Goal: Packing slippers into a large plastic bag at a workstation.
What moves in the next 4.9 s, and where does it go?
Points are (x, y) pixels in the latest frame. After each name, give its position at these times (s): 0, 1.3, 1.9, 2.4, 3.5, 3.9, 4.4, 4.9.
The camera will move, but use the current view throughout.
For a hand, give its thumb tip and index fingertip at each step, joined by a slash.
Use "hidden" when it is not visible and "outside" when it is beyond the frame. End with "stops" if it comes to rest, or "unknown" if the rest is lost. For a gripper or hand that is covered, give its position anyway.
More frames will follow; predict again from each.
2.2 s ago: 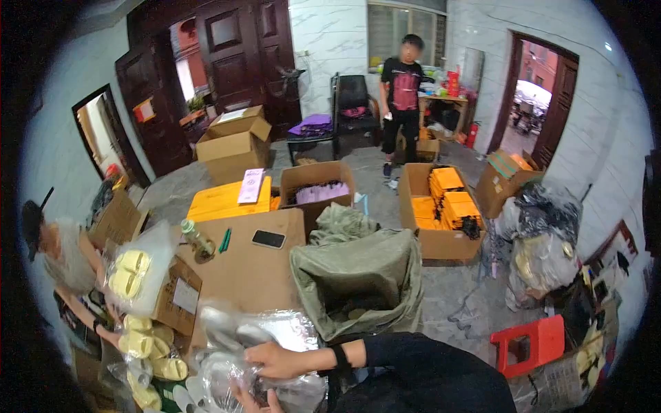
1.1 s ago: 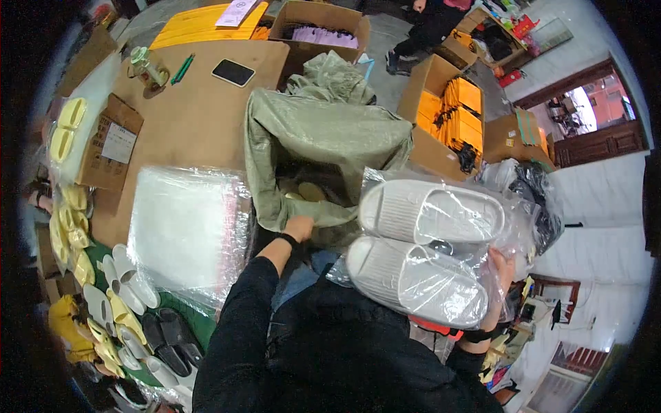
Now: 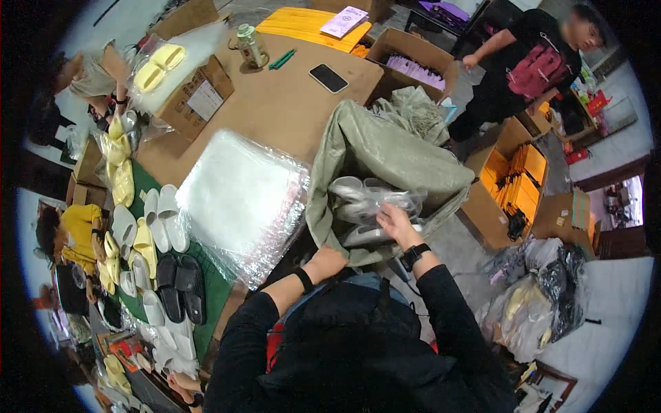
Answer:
bagged pair of white slippers: (380, 215) (356, 214) hidden hidden hidden hidden hidden hidden
green woven sack: (380, 181) (356, 178) (298, 159) (298, 159) (298, 159) (298, 159) (298, 159) hidden
stack of clear plastic bags: (244, 204) (244, 204) (202, 221) (204, 208) (190, 219) stops
pair of black slippers: (180, 287) (180, 287) (180, 287) (180, 287) (180, 293) (183, 289) (202, 286) (206, 248)
left hand: (339, 264)/(340, 264) (294, 271)/(299, 259) (248, 274)/(234, 261) (242, 249)/(229, 260) (201, 274)/(190, 282) (187, 275)/(178, 288) (208, 270)/(203, 273) (221, 239)/(216, 234)
right hand: (388, 207)/(385, 206) (363, 254)/(368, 249) (266, 195)/(265, 171) (268, 192)/(277, 155) (271, 224)/(256, 219) (269, 221)/(262, 212) (271, 222)/(265, 212) (276, 219)/(266, 209)

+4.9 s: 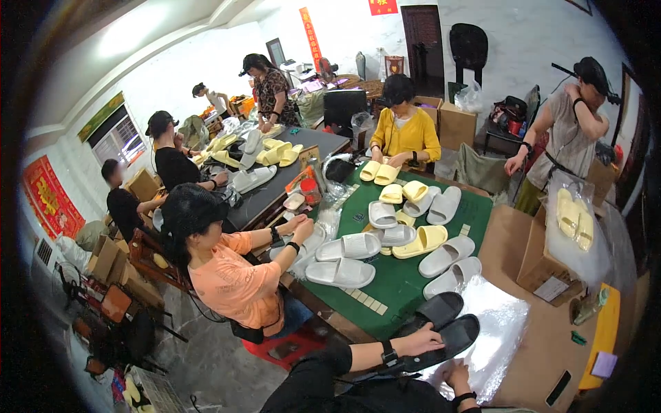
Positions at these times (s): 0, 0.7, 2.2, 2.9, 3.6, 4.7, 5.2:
pair of black slippers: (436, 330) (463, 345) (495, 332) (478, 351) (486, 351) (487, 364) (492, 349)
clear plastic bag: hidden hidden hidden hidden hidden (479, 316) (485, 301)
left hand: (440, 340)/(443, 331) (431, 382)/(437, 377) (440, 374)/(454, 364) (434, 370)/(447, 363) (443, 363)/(455, 353) (472, 332)/(475, 327) (487, 344)/(495, 336)
right hand: (445, 373)/(454, 361) (475, 367)/(478, 362) (498, 346)/(505, 332) (486, 359)/(489, 348) (491, 370)/(494, 359) (494, 373)/(494, 370) (491, 360)/(499, 348)

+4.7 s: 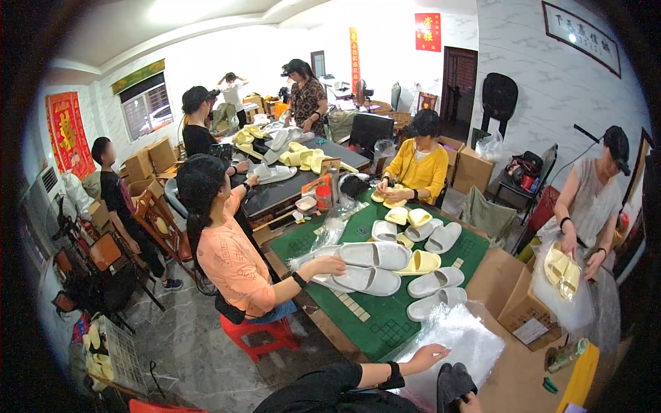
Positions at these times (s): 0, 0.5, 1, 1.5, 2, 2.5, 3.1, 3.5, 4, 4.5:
pair of black slippers: (454, 386) (462, 371) (470, 357) (473, 366) (470, 363) (461, 359) (459, 354) stops
clear plastic bag: (454, 341) (463, 325) (497, 317) (486, 347) (474, 350) (459, 351) stops
left hand: (445, 354)/(449, 350) (458, 367)/(467, 360) (464, 366)/(459, 334) (446, 383)/(456, 362) (421, 395)/(433, 389) (420, 390)/(426, 391) (423, 381)/(430, 370) stops
right hand: (460, 399)/(460, 397) (459, 385)/(469, 376) (471, 370)/(481, 363) (472, 367)/(483, 367) (465, 362)/(480, 362) (430, 381)/(447, 369) (429, 382)/(452, 367) (432, 391)/(454, 371) (448, 384)/(461, 367) (449, 384)/(456, 370)

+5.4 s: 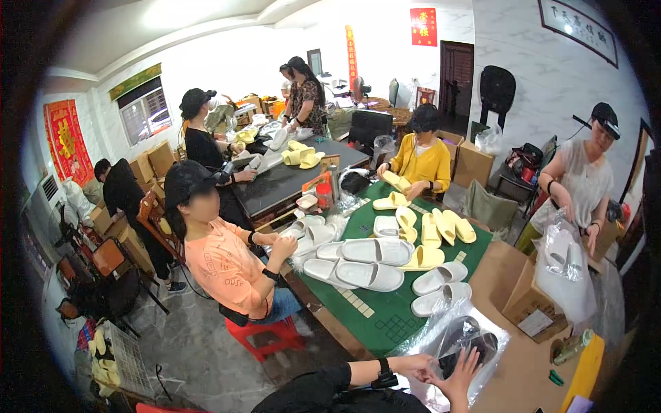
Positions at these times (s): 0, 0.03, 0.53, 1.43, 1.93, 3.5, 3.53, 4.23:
pair of black slippers: (465, 348) (464, 347) (467, 344) (454, 348) (534, 353) (520, 369) stops
clear plastic bag: (461, 343) (460, 343) (462, 342) (448, 343) (534, 350) (514, 380) stops
left hand: (429, 373)/(438, 368) (428, 374)/(438, 367) (434, 373)/(446, 362) (400, 382)/(413, 374) (401, 381)/(415, 376) (409, 354)/(402, 342) (409, 354)/(402, 344) (413, 363)/(409, 361)
right hand: (428, 381)/(465, 349) (428, 380)/(465, 348) (448, 376)/(469, 353) (471, 369)/(473, 356) (531, 389)/(539, 373) (464, 389)/(485, 391) (464, 390)/(485, 392) (461, 384)/(469, 384)

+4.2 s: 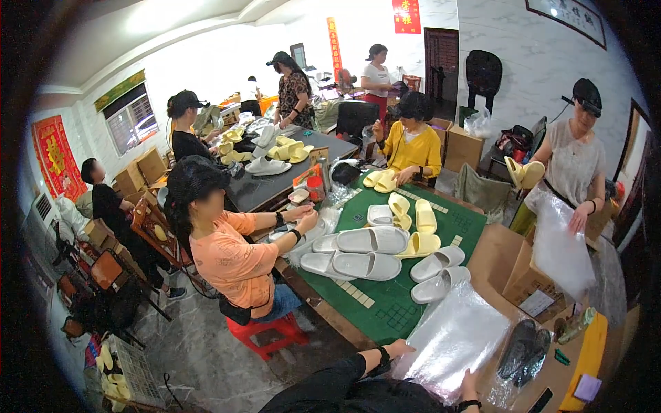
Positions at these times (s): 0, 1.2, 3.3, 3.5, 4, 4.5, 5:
pair of light grey slippers: (365, 253) (365, 253) (469, 350) (466, 350) (465, 345) (467, 349) (475, 348)
left hand: (417, 351)/(413, 349) (403, 348)/(397, 346) (432, 367)/(435, 367) (403, 374)/(417, 368) (404, 376)/(415, 374) (403, 380)/(411, 379) (410, 379)/(419, 363)
right hand: (467, 368)/(475, 368) (411, 375)/(415, 358) (410, 383)/(408, 382) (448, 363)/(452, 359) (456, 342)/(469, 338) (470, 353)/(477, 354) (477, 354)/(491, 359)

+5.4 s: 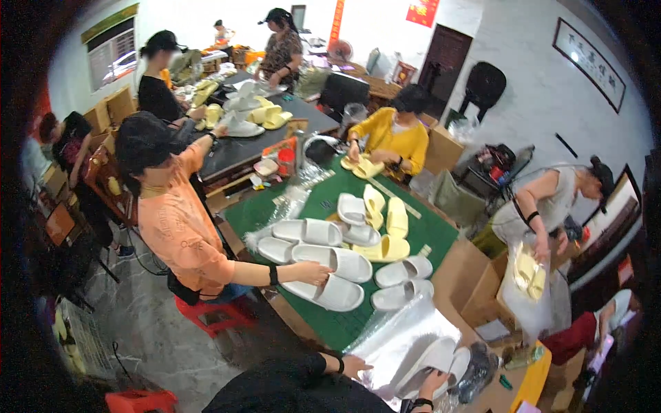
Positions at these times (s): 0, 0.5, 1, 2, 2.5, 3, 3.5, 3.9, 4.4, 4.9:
pair of light grey slippers: (434, 370) (397, 409) outside (375, 408) (375, 408) (384, 404) (419, 395) (426, 378) (426, 364) (419, 391)
clear plastic bag: hidden (401, 353) (411, 338) (419, 346) (420, 348) (426, 349) (440, 343) (456, 329) (455, 328) (437, 310)
left hand: (357, 382)/(374, 369) (362, 373)/(378, 373) (392, 360)/(396, 359) (396, 363)/(398, 356) (389, 354)/(396, 353) (397, 356)/(399, 355) (416, 362)/(426, 362) (413, 381)/(427, 383) (410, 377)/(424, 376) (435, 323)/(439, 323)
right hand: (439, 369)/(447, 367) (406, 412)/(405, 405) outside outside/(384, 408) (385, 409)/(385, 404) (390, 400)/(393, 394) (403, 392)/(412, 389) (400, 390)/(411, 388) (401, 379)/(409, 377) (423, 401)/(427, 395)

